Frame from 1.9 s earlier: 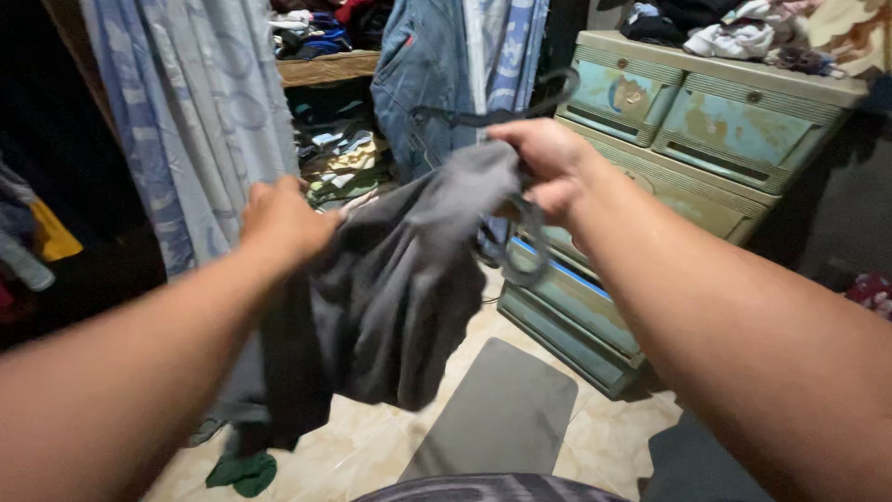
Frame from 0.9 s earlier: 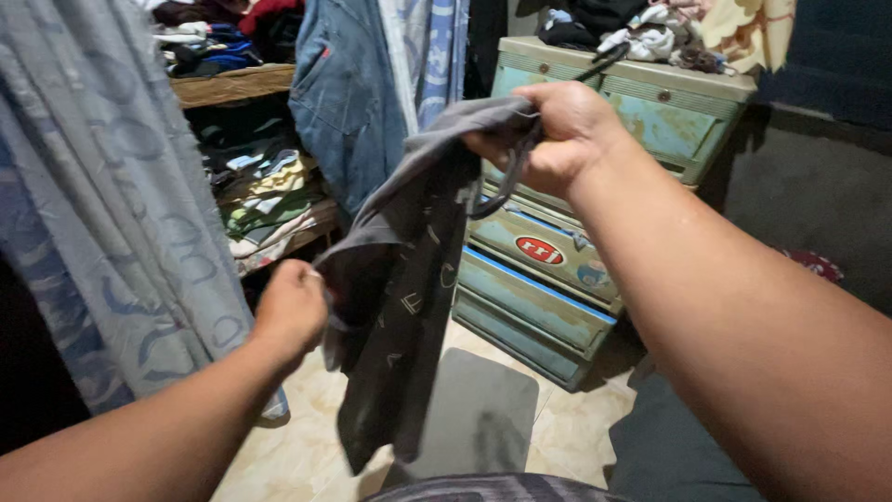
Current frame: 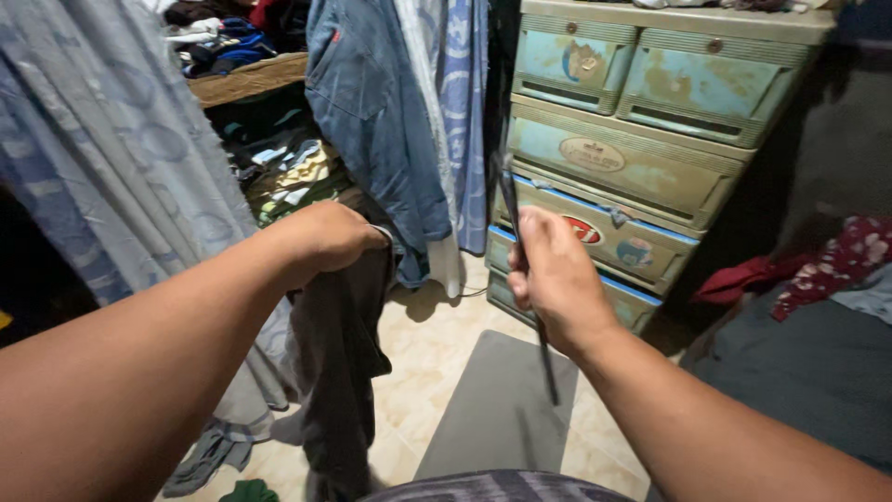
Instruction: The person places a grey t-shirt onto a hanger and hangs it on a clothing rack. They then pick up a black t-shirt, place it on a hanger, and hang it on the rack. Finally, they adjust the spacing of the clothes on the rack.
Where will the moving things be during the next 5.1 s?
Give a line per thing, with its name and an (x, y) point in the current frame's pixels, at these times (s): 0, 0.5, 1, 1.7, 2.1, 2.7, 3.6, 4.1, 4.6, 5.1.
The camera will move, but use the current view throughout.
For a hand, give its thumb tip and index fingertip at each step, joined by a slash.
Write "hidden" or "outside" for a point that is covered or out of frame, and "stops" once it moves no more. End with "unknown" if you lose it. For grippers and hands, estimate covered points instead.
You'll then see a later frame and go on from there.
grey t-shirt with white letters: (339, 356) (349, 358) (350, 347) (419, 362) (414, 361) (443, 406) (516, 321) (583, 249) (659, 168) (769, 324)
black plastic hanger: (527, 265) (431, 174) (404, 160) (426, 236) (428, 238) (459, 283) (542, 230) (590, 184) (683, 139) (884, 354)
left hand: (380, 243)/(369, 248) (362, 231)/(344, 245) (355, 198)/(351, 217) (269, 274)/(244, 296) (335, 312)/(306, 283) (350, 334)/(339, 300) (451, 242)/(467, 236) (517, 233)/(516, 216) (599, 216)/(595, 218) (711, 249)/(705, 256)
right hand: (528, 220)/(521, 222) (471, 201)/(465, 193) (441, 209)/(436, 202) (478, 239)/(457, 223) (490, 228)/(466, 211) (502, 282)/(489, 272) (604, 287)/(601, 287) (621, 234)/(614, 245) (684, 192)/(671, 196) outside

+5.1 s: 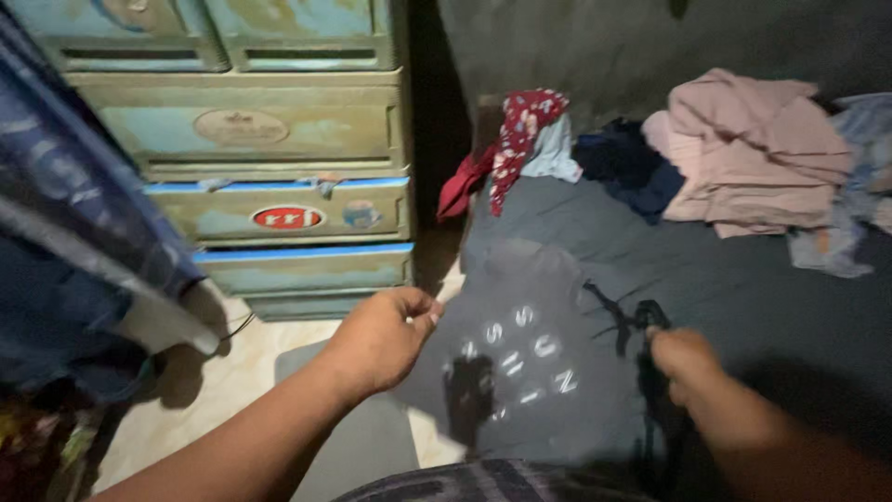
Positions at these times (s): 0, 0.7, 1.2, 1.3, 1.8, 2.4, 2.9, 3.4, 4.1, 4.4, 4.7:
grey t-shirt with white letters: (523, 363) (433, 342) stops
black plastic hanger: (616, 318) (565, 325) stops
left hand: (434, 317)/(433, 317) (346, 343)/(351, 342) (101, 400)/(119, 393) (39, 433)/(66, 428) outside outside unknown
right hand: (651, 328)/(659, 349) (484, 335)/(480, 340) (300, 332)/(305, 339) (244, 341)/(249, 348) outside outside unknown

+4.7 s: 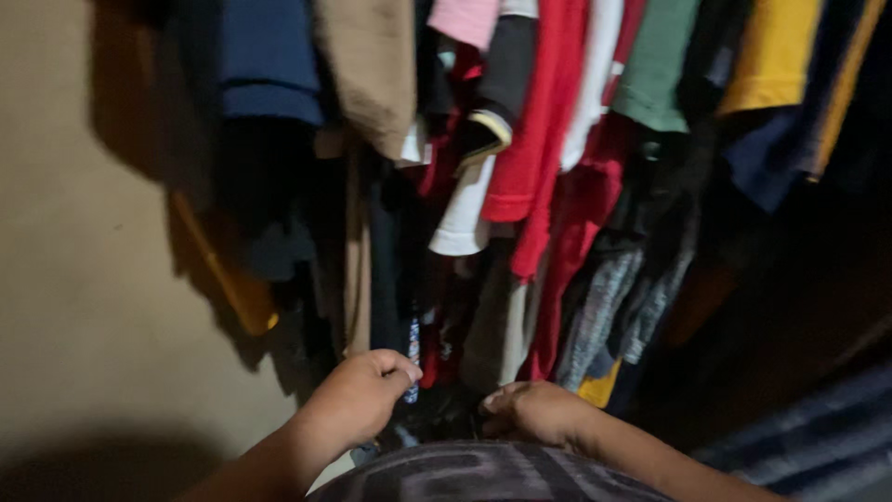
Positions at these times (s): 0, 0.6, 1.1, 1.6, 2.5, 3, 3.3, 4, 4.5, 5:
left hand: (409, 376)/(414, 385) (405, 419)/(412, 423) (473, 394)/(477, 399) (490, 450)/(491, 454) outside unknown
right hand: (486, 403)/(477, 411) (535, 389)/(519, 402) (595, 407)/(580, 415) (610, 446)/(598, 453) outside unknown

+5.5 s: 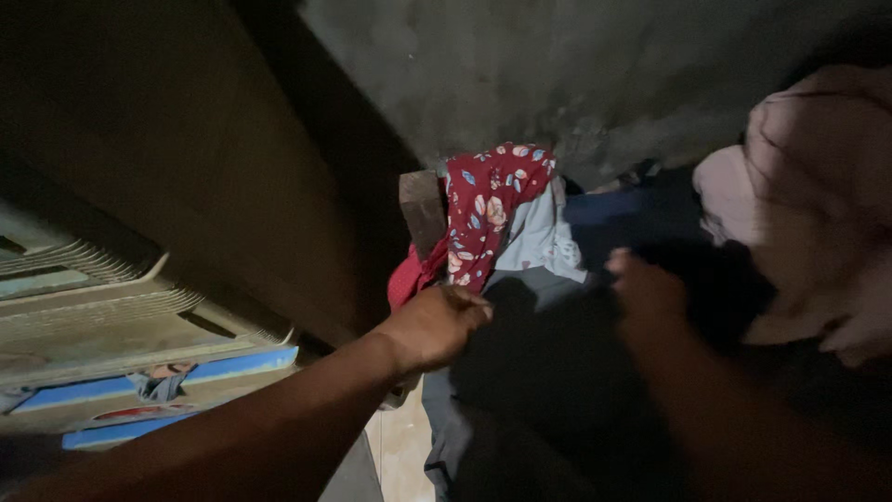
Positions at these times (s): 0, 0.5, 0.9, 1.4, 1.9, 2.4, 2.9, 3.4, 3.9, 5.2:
black strappy top: (641, 251) (375, 341) outside outside outside outside outside outside outside outside
left hand: (484, 313)/(485, 314) (309, 318)/(343, 313) outside outside unknown
right hand: (619, 260)/(627, 250) (380, 316)/(345, 310) (49, 444)/(80, 453) outside unknown

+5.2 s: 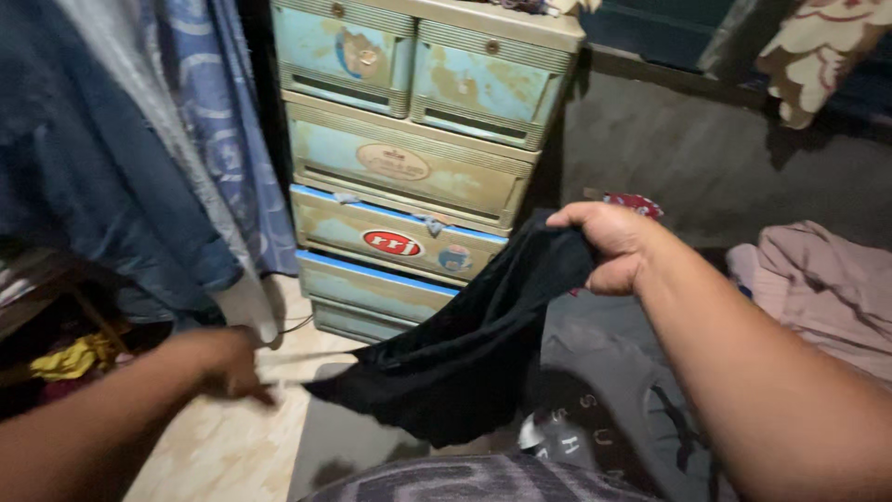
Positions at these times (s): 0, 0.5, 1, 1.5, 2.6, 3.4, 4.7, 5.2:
black strappy top: (467, 356) (465, 359) (465, 367) (408, 375) (678, 385) (612, 355) outside outside
black plastic hanger: hidden hidden hidden hidden (767, 445) (717, 278) (271, 346) (226, 443)
left hand: (265, 399)/(239, 376) (468, 298)/(465, 308) (478, 308)/(474, 321) (423, 286)/(422, 296) (681, 321)/(686, 330) (574, 245)/(573, 249) outside (43, 480)/(50, 490)
right hand: (554, 222)/(539, 233) (517, 253)/(498, 265) (525, 307)/(523, 310) (498, 288)/(498, 308) (746, 396)/(744, 398) (730, 276)/(721, 281) (283, 372)/(277, 377) (294, 457)/(302, 468)

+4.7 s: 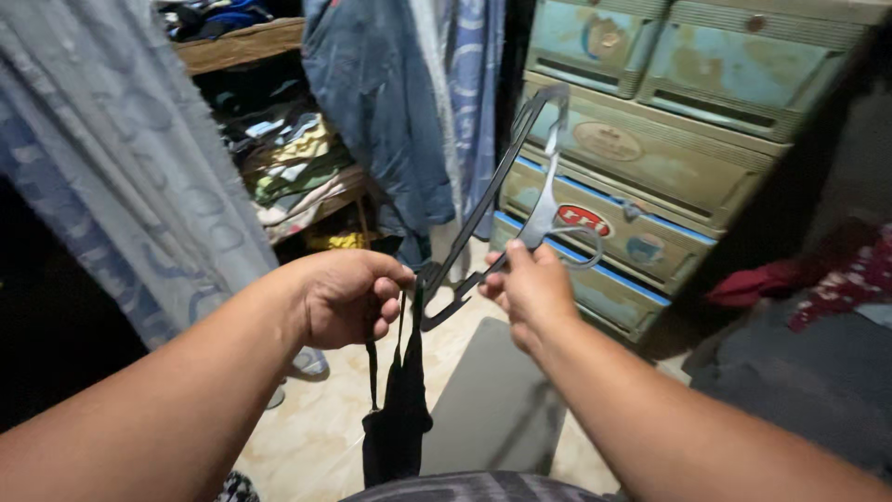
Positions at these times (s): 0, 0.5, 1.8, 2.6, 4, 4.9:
black strappy top: (399, 418) (430, 392) (445, 399) (416, 424) (428, 447) (418, 403)
black plastic hanger: (519, 209) (478, 265) (487, 227) (477, 225) (424, 108) (298, 66)
left hand: (409, 276)/(398, 280) (386, 260)/(389, 265) (409, 245)/(388, 256) (414, 263)/(386, 283) (296, 202)/(291, 247) (195, 159)/(188, 218)
right hand: (513, 241)/(507, 246) (509, 297)/(510, 309) (533, 252)/(565, 210) (420, 367)/(433, 337) (409, 355)/(405, 368) (471, 391)/(461, 376)

